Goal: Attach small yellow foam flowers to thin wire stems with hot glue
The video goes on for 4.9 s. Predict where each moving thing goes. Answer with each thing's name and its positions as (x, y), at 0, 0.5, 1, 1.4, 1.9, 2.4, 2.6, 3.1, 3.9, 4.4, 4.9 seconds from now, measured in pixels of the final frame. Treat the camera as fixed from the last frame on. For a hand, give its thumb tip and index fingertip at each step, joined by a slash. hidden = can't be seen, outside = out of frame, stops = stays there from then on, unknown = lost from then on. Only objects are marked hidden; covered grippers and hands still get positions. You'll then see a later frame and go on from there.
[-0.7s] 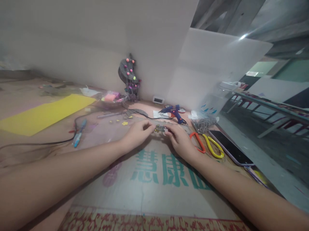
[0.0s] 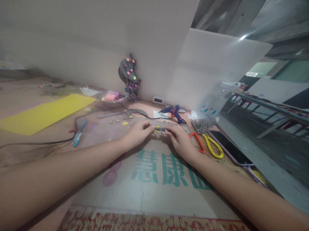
yellow foam flower on wire stem: (157, 129) (159, 130) (161, 134) (161, 137) (162, 134) (161, 136) (161, 134) stops
left hand: (155, 126)/(152, 133) (157, 127)/(153, 133) (159, 131)/(159, 135) (160, 133)/(159, 138) (160, 132)/(157, 139) (160, 134)/(158, 139) (160, 137)/(158, 139) (159, 135)/(158, 138) (159, 134)/(156, 140) (160, 134)/(157, 138) (159, 134)/(159, 137)
right hand: (167, 132)/(162, 129) (169, 129)/(166, 122) (164, 135)/(162, 136) (164, 136)/(162, 138) (165, 132)/(163, 135) (162, 135)/(163, 137) (163, 134)/(163, 137) (165, 133)/(163, 136) (163, 134)/(162, 138) (172, 126)/(171, 126) (178, 120)/(180, 113)

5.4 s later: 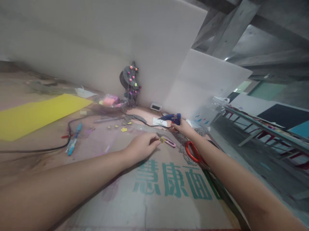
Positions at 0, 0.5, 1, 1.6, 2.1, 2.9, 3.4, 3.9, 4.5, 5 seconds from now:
yellow foam flower on wire stem: (162, 139) (160, 137) (159, 134) (159, 134) (159, 134) (158, 133) (159, 134) (162, 137) (159, 135) (163, 138)
blue hot glue gun: (172, 119) (187, 138) (182, 145) (181, 145) (181, 145) (180, 146) (190, 143) (179, 121) (172, 121) (175, 123)
left hand: (159, 142)/(158, 146) (158, 138)/(156, 143) (157, 136)/(154, 141) (156, 136)/(154, 141) (157, 136)/(154, 141) (156, 135)/(154, 140) (156, 135)/(154, 139) (159, 140)/(157, 144) (157, 137)/(155, 142) (161, 140)/(158, 145)
right hand: (172, 124)/(173, 123) (180, 140)/(179, 141) (176, 148)/(175, 149) (175, 149)/(178, 149) (175, 149)/(178, 150) (175, 150)/(177, 150) (180, 146)/(180, 145) (175, 125)/(177, 124) (177, 122)/(182, 116) (163, 148)/(164, 136)

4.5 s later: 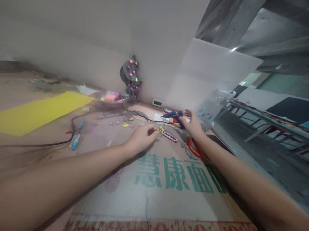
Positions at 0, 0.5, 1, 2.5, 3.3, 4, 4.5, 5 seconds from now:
yellow foam flower on wire stem: (161, 130) (164, 133) (167, 138) (165, 140) (165, 141) (163, 136) stops
pink thread snips: (169, 135) (169, 135) (169, 135) (169, 135) (169, 135) (170, 137) (182, 127) (170, 135)
left hand: (159, 132)/(157, 137) (162, 135)/(160, 140) (163, 140)/(160, 144) (164, 137)/(162, 142) (164, 140)/(161, 144) (162, 135)/(159, 138) stops
right hand: (179, 117)/(185, 111) (165, 143)/(165, 131) (165, 142)/(166, 141) (167, 139)/(166, 144) (166, 140)/(165, 146) (168, 140)/(166, 135) (186, 129)/(180, 126) (175, 134)/(172, 133)

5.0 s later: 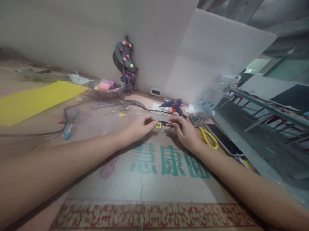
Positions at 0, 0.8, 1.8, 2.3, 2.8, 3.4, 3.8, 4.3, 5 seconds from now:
right hand: (173, 123)/(169, 121) (172, 124)/(168, 122) (167, 128)/(164, 124) stops

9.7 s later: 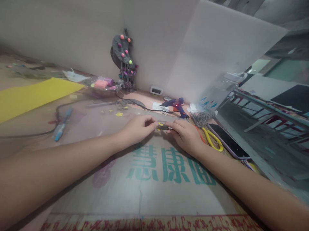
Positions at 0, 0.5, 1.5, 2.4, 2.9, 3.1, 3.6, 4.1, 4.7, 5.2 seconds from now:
pink thread snips: (167, 127) (171, 124) (166, 128) (167, 128) (166, 129) (166, 129) (171, 118) (164, 122) stops
right hand: (169, 129)/(164, 126) (171, 127)/(166, 122) (169, 129)/(165, 126) (169, 129)/(165, 126) (169, 129)/(165, 127) (169, 129)/(164, 127) (175, 123)/(169, 116) (164, 129)/(166, 127) (166, 127)/(163, 131) (168, 125)/(167, 136)

